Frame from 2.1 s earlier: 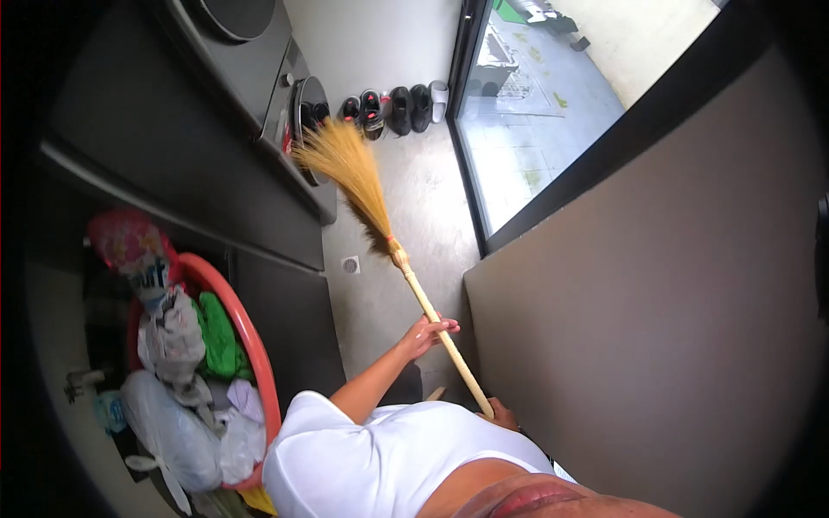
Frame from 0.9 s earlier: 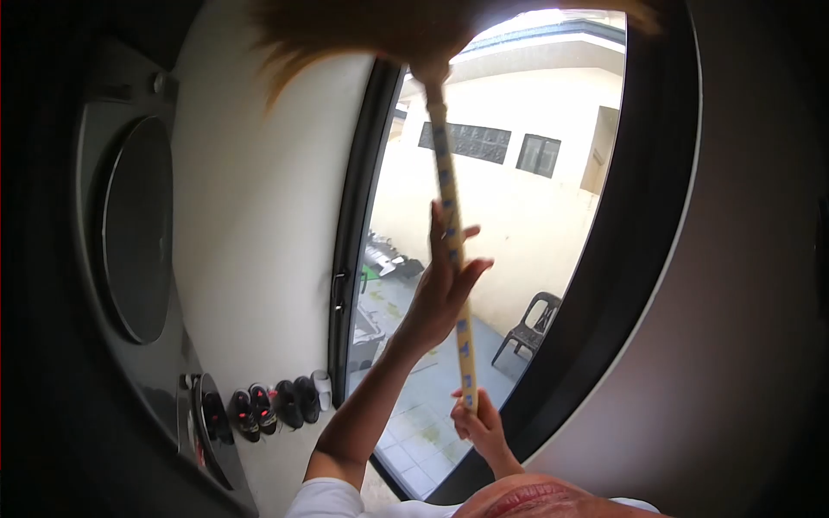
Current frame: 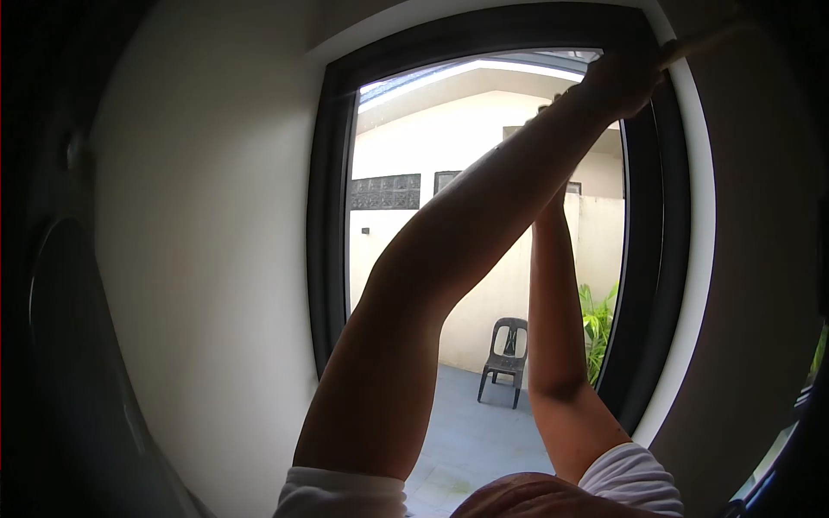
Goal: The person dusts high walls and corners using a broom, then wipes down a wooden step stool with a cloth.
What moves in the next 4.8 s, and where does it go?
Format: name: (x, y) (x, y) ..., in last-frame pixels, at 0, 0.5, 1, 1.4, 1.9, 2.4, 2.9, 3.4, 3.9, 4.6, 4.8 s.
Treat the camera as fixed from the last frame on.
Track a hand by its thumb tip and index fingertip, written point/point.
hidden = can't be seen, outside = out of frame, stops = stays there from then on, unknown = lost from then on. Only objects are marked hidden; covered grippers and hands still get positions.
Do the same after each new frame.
straw broom with yellow handle: (700, 39) (360, 62) (322, 93) (291, 93) (231, 130) (239, 92) (233, 81) (204, 72) (259, 161) (280, 177) (290, 332)
left hand: (662, 83)/(671, 50) (364, 65)/(365, 56) (328, 97)/(329, 84) (308, 102)/(303, 86) (251, 91)/(243, 73) (217, 111)/(222, 95) (232, 103)/(231, 98) (220, 112)/(211, 113) (272, 259)/(253, 223) (296, 268)/(281, 240) (357, 441)/(330, 418)
right hand: (530, 103)/(539, 95) (318, 122)/(319, 122) (276, 145)/(289, 146) (271, 154)/(274, 161) (216, 151)/(220, 150) (182, 134)/(181, 135) (208, 128)/(209, 134) (211, 140)/(208, 149) (269, 295)/(264, 291) (304, 297)/(297, 308) (369, 468)/(359, 470)

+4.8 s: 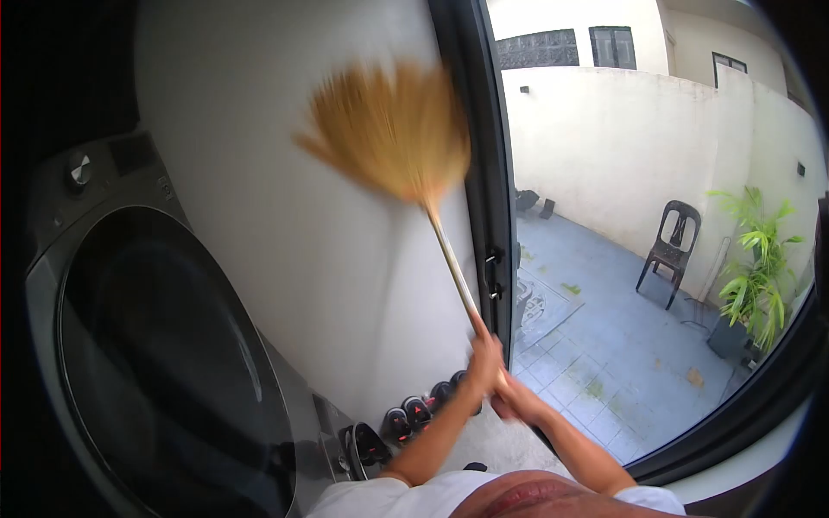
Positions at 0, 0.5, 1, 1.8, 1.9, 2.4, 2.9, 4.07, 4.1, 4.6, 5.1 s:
straw broom with yellow handle: (430, 210) (464, 335) (346, 45) (460, 362) (458, 311) (415, 14) hidden (706, 463) (688, 471) (634, 510) hidden
left hand: (496, 340)/(470, 312) (538, 415)/(549, 412) outside (506, 400)/(512, 410) (509, 366)/(515, 375) (479, 69)/(500, 69) (790, 141)/(784, 157) outside outside outside outside
right hand: (497, 379)/(488, 376) (583, 477)/(582, 470) (351, 74)/(339, 90) (529, 451)/(535, 451) (534, 429)/(538, 429) (526, 198)/(525, 196) (646, 252)/(672, 245) outside outside outside outside

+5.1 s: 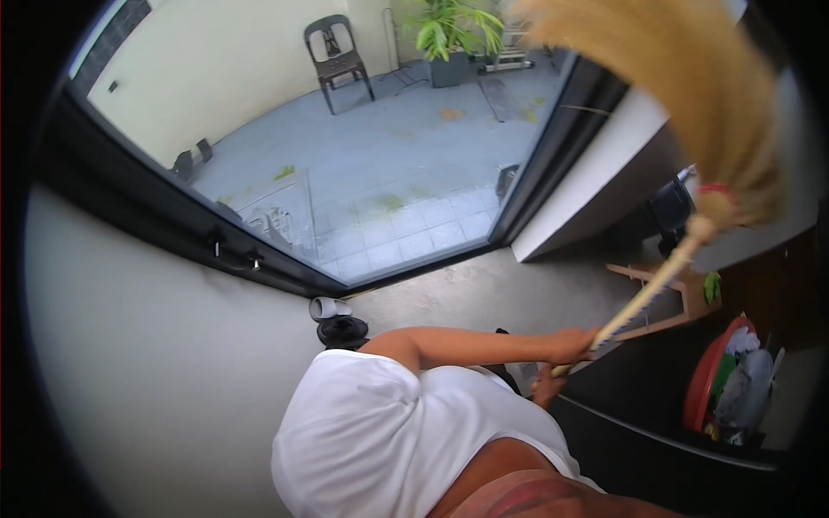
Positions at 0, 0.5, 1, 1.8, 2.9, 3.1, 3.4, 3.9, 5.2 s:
straw broom with yellow handle: (696, 236) outside (271, 246) (487, 271) (737, 117) (640, 210) (558, 282) (661, 269) (753, 211)
left hand: (595, 358)/(597, 334) (615, 34)/(591, 35) (391, 260)/(405, 268) (524, 309)/(523, 321) (729, 211)/(726, 213) (626, 278)/(619, 282) (551, 321)/(547, 327) (622, 289)/(633, 279) (784, 218)/(790, 212)
right hand: (549, 360)/(551, 363) (499, 206)/(517, 175) (476, 296)/(471, 281) (531, 354)/(541, 344) (675, 269)/(681, 263) (594, 319)/(595, 316) (552, 332)/(550, 333) (658, 296)/(653, 299) (761, 213)/(766, 213)

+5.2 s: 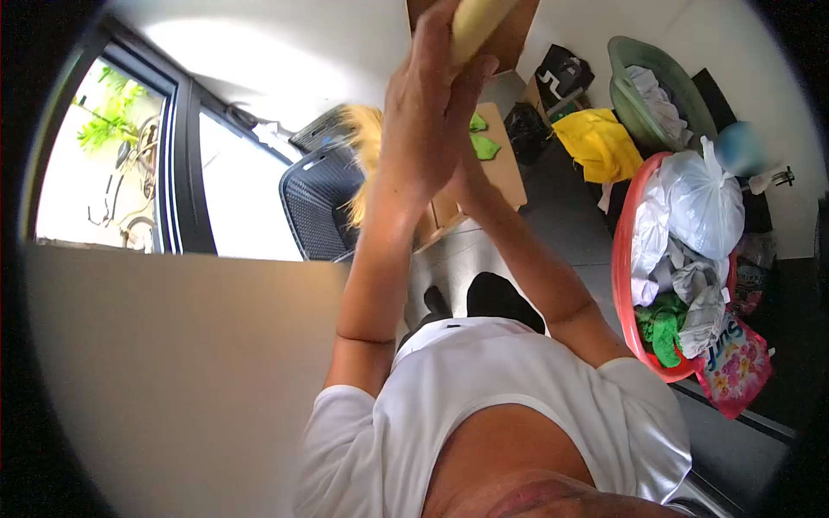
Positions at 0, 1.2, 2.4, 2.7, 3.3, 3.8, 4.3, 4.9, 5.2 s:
straw broom with yellow handle: (389, 142) (536, 107) hidden hidden hidden (555, 139) stops
green cloth: (482, 139) (482, 139) (482, 139) (482, 139) (460, 142) (431, 159) (406, 232) (454, 177) (420, 167)
wooden step stool: (482, 175) (482, 175) (482, 175) (482, 175) (482, 175) (466, 168) (469, 180) (462, 170) (433, 152)
left hand: (486, 78)/(464, 21) (419, 192)/(413, 187) (414, 232)/(405, 229) (420, 225)/(410, 219) (434, 205)/(413, 194) (421, 152)/(428, 154) (387, 231)/(379, 236) (443, 157)/(437, 161) (412, 148)/(403, 155)
right hand: (408, 133)/(408, 103) (541, 87)/(542, 76) (455, 85)/(455, 75) (440, 115)/(436, 102) (450, 143)/(447, 129) (462, 138)/(459, 127) (497, 130)/(498, 142) (483, 124)/(487, 135) (446, 110)/(453, 120)

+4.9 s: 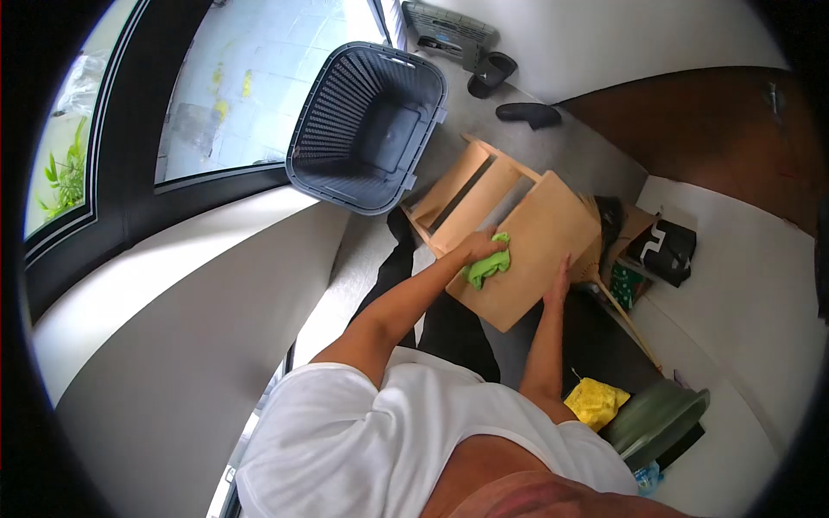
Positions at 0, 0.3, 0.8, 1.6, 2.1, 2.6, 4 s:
green cloth: (488, 263) (474, 227) (486, 187) (429, 194) (297, 159) hidden hidden
wooden step stool: (508, 236) (507, 200) (510, 162) (513, 169) stops
left hand: (503, 246)/(496, 228) (491, 208)/(477, 190) (498, 162)/(482, 148) (402, 163)/(405, 161) (234, 132)/(259, 127) unknown
right hand: (570, 255)/(560, 252) (566, 211)/(557, 213) (574, 153)/(562, 154) (558, 163)/(583, 157) (508, 197)/(540, 158) (495, 188)/(544, 150) (547, 122)/(545, 110)

